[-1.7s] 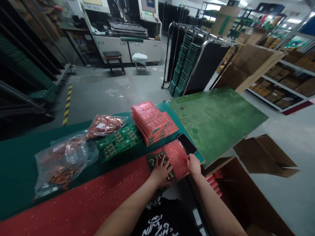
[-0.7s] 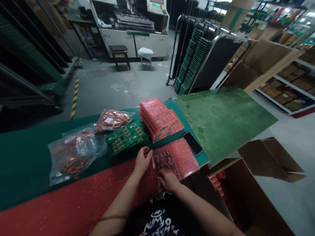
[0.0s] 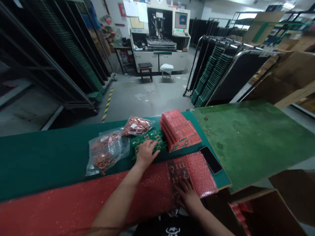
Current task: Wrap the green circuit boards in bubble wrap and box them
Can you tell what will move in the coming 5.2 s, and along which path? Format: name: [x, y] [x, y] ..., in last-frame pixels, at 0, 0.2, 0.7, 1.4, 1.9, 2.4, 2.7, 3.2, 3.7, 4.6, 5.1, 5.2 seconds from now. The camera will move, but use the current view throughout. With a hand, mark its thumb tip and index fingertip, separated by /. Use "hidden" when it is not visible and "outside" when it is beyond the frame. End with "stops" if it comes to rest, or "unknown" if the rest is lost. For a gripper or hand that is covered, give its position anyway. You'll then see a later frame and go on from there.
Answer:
green circuit board: [149, 142] [151, 139] [141, 144] [182, 180] [182, 181] [180, 179] [178, 181] [172, 183] [151, 188] hidden hidden hidden
green circuit board: hidden hidden hidden [148, 142] [148, 142] [148, 142] [148, 142] [148, 142] [148, 142] [154, 184] [161, 189] [160, 188]
long pink bubble wrap sheet: [113, 195] [116, 197] [117, 194] [125, 193] [125, 193] [124, 191] [120, 193] [99, 202] [79, 209] [76, 213] stops
left hand: [158, 151]/[157, 144] [148, 150]/[147, 132] [130, 146]/[130, 145] [178, 180]/[174, 180] [178, 179]/[174, 180] [175, 180]/[175, 181] [171, 181]/[172, 179] [169, 177]/[171, 183] [147, 185]/[146, 176] [129, 189]/[132, 187] [148, 200]/[147, 187] [148, 201]/[147, 188]
right hand: [179, 201]/[174, 187] [177, 201]/[173, 187] [176, 198]/[174, 185] [177, 210]/[175, 199] [185, 219]/[179, 208] [185, 195]/[186, 183] [185, 193]/[183, 181] [177, 192]/[174, 175] [151, 180]/[148, 175] [157, 178]/[153, 178] [169, 182]/[167, 171] [168, 185]/[167, 174]

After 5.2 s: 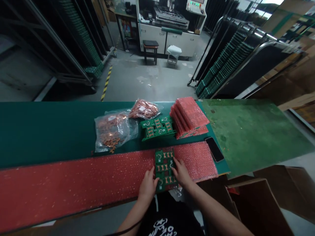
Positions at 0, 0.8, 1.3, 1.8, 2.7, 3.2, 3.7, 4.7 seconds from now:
green circuit board: [166, 168] [165, 169] [166, 169] [141, 172] [142, 175] hidden hidden hidden
green circuit board: [157, 127] [157, 127] [157, 127] [157, 127] [157, 130] [140, 178] [142, 176] [99, 187]
long pink bubble wrap sheet: [91, 182] [91, 182] [84, 185] [51, 197] [66, 189] [55, 194] [55, 194] [24, 206]
left hand: [156, 178]/[154, 167] [157, 180]/[155, 169] [157, 180]/[155, 169] [134, 172]/[135, 175] [129, 183]/[130, 173] [126, 176]/[130, 172] [128, 188]/[131, 175] [85, 186]/[101, 190]
right hand: [174, 167]/[173, 157] [173, 167]/[171, 157] [172, 168]/[172, 161] [137, 177]/[143, 156] [160, 134]/[161, 138] [146, 174]/[148, 177] [150, 170]/[153, 173] [91, 186]/[102, 180]

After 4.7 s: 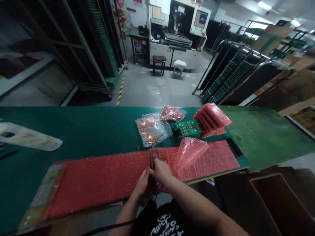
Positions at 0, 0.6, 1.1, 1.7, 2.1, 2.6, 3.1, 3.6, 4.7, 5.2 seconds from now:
green circuit board: [188, 128] [188, 128] [188, 128] [188, 128] [188, 129] [189, 130] [159, 170] [157, 169] [159, 171] [139, 173]
long pink bubble wrap sheet: [108, 179] [106, 180] [112, 178] [112, 176] [114, 173] [110, 177] [110, 178] [110, 178] [118, 181] [97, 188]
left hand: [149, 166]/[155, 172] [149, 168]/[145, 165] [149, 167]/[147, 164] [149, 165]/[145, 161] [149, 164]/[145, 160] [149, 165]/[146, 161] [148, 165]/[146, 162] [150, 167]/[147, 161] [150, 171]/[150, 168] [129, 164]/[141, 172]
right hand: [150, 168]/[154, 165] [160, 165]/[157, 162] [166, 167]/[166, 155] [188, 135]/[187, 136] unknown

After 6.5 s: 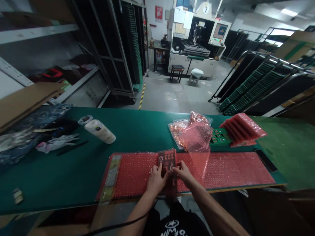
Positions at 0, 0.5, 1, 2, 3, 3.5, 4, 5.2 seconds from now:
long pink bubble wrap sheet: [150, 173] [144, 175] [143, 176] [154, 173] [170, 173] [171, 168] [148, 163] [144, 151]
left hand: [167, 171]/[161, 163] [133, 171]/[136, 169] [129, 179]/[129, 173] [113, 179]/[107, 177] [169, 177]/[163, 166] [172, 185]/[165, 165] [137, 164]/[138, 161] [139, 163]/[139, 158]
right hand: [173, 166]/[177, 166] [146, 169]/[146, 168] [146, 173]/[149, 171] [161, 169]/[159, 171] [172, 172]/[169, 171] [177, 168]/[170, 168] [174, 165]/[171, 165] [145, 155]/[138, 159]

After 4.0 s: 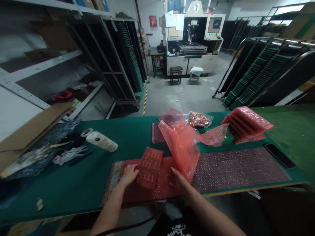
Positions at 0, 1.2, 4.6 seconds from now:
long pink bubble wrap sheet: [150, 168] [142, 156] outside
left hand: [136, 170]/[138, 167] [137, 169]/[138, 163] [308, 184]/[314, 184]
right hand: [172, 169]/[170, 168] [143, 161]/[137, 165] outside/[303, 165]

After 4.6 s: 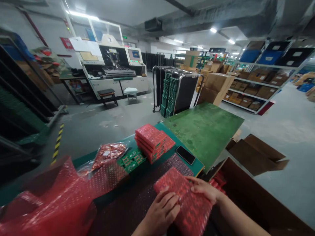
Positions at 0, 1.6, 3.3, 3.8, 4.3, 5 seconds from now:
long pink bubble wrap sheet: [49, 203] [49, 203] outside outside outside [76, 215]
left hand: [176, 212]/[181, 208] [189, 189]/[190, 182] [59, 199]/[53, 204] [107, 196]/[108, 194] [143, 218]/[135, 199] [121, 163]/[110, 168]
right hand: [192, 190]/[182, 178] [184, 168]/[182, 172] unknown

